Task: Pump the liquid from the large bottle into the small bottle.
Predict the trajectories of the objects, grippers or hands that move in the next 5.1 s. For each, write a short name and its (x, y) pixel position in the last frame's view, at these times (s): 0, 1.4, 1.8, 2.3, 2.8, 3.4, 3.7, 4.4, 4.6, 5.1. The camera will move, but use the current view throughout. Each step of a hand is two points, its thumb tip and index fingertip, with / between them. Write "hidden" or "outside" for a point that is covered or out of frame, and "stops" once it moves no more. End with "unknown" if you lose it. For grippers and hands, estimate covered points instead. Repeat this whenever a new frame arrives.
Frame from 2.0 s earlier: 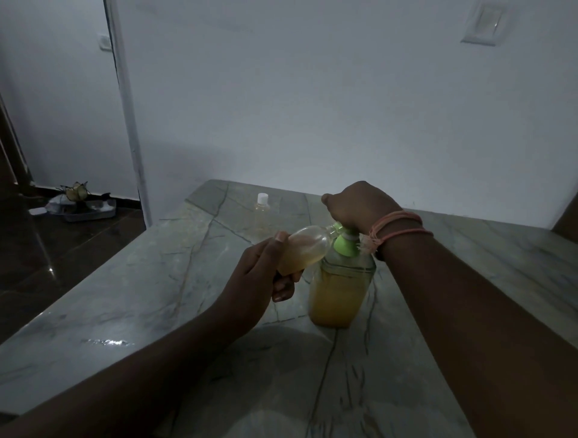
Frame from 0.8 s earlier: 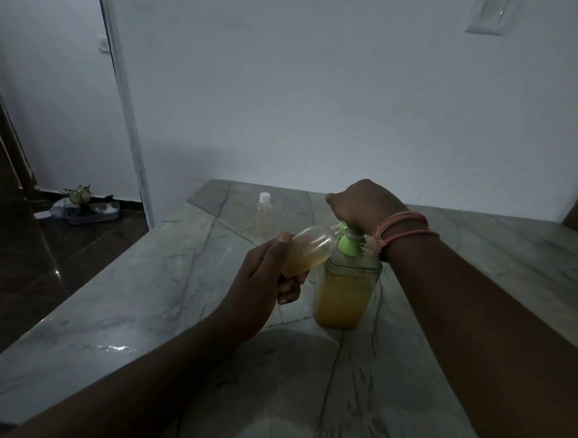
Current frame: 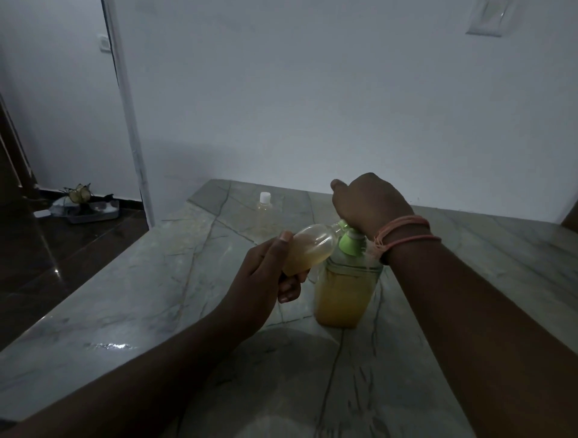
right hand: (336, 184)/(348, 202) (350, 199)/(343, 210) (351, 199)/(350, 212) (349, 197)/(349, 210) (348, 201)/(350, 217) (333, 192)/(347, 212) (334, 191)/(347, 213) (331, 190)/(346, 210) (336, 192)/(347, 215) (333, 196)/(347, 214)

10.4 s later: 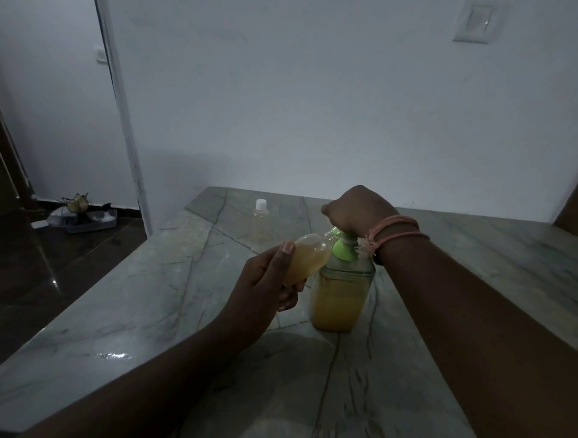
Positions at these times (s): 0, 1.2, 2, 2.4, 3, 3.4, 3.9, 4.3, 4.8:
right hand: (327, 206)/(340, 220) (327, 200)/(339, 215) (324, 196)/(340, 211) (321, 195)/(343, 209) (328, 202)/(339, 221) (326, 195)/(341, 211) (333, 205)/(338, 216) (333, 200)/(339, 211) (333, 207)/(338, 218)

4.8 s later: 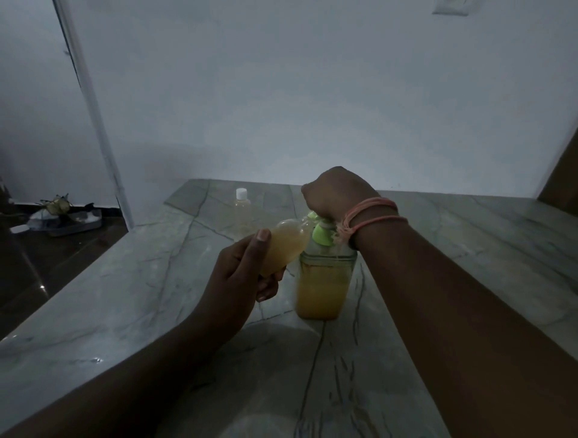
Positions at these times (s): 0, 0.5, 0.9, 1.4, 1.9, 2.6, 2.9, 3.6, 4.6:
left hand: (267, 231)/(285, 251) (266, 235)/(286, 249) (266, 236)/(286, 248) (266, 236)/(285, 249) (266, 237)/(286, 253) (265, 236)/(285, 249) (269, 236)/(288, 249) (273, 240)/(290, 248) (288, 246)/(296, 253)

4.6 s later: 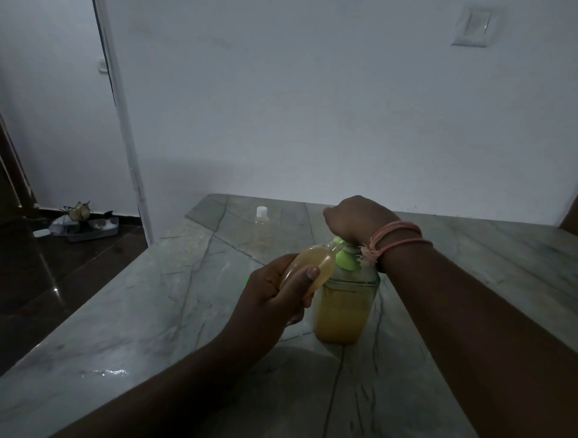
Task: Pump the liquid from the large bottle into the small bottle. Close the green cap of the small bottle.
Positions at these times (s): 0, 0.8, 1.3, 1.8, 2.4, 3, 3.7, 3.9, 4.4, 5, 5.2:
small clear oval bottle: (311, 268) (308, 271) (308, 270) (308, 274) (219, 238) (219, 237) (247, 246) (247, 248) (244, 248) (247, 247) (249, 249)
small green cap: (247, 282) (247, 282) (247, 282) (247, 282) (247, 282) (259, 235) (268, 214) (267, 209) (259, 219) (254, 218) (262, 217)
left hand: (314, 270)/(320, 276) (313, 269)/(318, 277) (312, 270)/(318, 278) (307, 269)/(320, 261) (224, 233)/(232, 230) (224, 234)/(229, 229) (250, 243)/(254, 242) (253, 246)/(257, 242) (253, 247)/(257, 242) (250, 245)/(256, 240) (255, 248)/(264, 245)
right hand: (334, 212)/(341, 230) (333, 205)/(338, 219) (336, 210)/(338, 228) (333, 191)/(334, 220) (254, 228)/(247, 230) (253, 235)/(255, 224) (260, 211)/(271, 206) (257, 208)/(269, 197) (250, 220)/(256, 207) (261, 217)/(271, 199) (255, 218)/(261, 203)

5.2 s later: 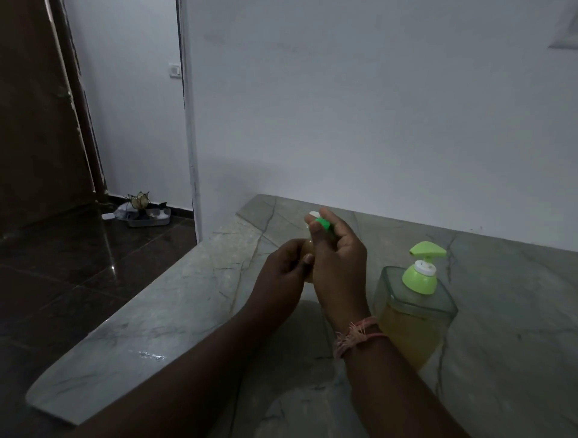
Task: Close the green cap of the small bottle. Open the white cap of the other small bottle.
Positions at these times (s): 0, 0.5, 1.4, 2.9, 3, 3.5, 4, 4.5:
small clear oval bottle: (308, 256) (307, 256) (310, 258) (318, 238) (324, 236) (333, 241) (333, 248) (333, 248)
small green cap: (323, 224) (324, 227) (327, 228) (330, 211) (335, 209) (336, 217) hidden hidden
small clear bottle with white cap: (313, 215) (313, 215) (313, 215) (313, 215) (313, 215) (313, 215) (313, 215) (285, 223)
left hand: (309, 254)/(319, 253) (303, 255)/(317, 253) (305, 253)/(315, 252) (296, 252)/(292, 238) (291, 252)/(289, 238) (289, 258)/(292, 243) (285, 260)/(293, 244) (299, 251)/(271, 228)
right hand: (314, 224)/(321, 209) (316, 220)/(310, 211) (321, 215)/(305, 218) (321, 209)/(326, 212) (326, 210)/(333, 212) (330, 221)/(343, 225) (321, 199)/(325, 184) (279, 212)/(292, 215)

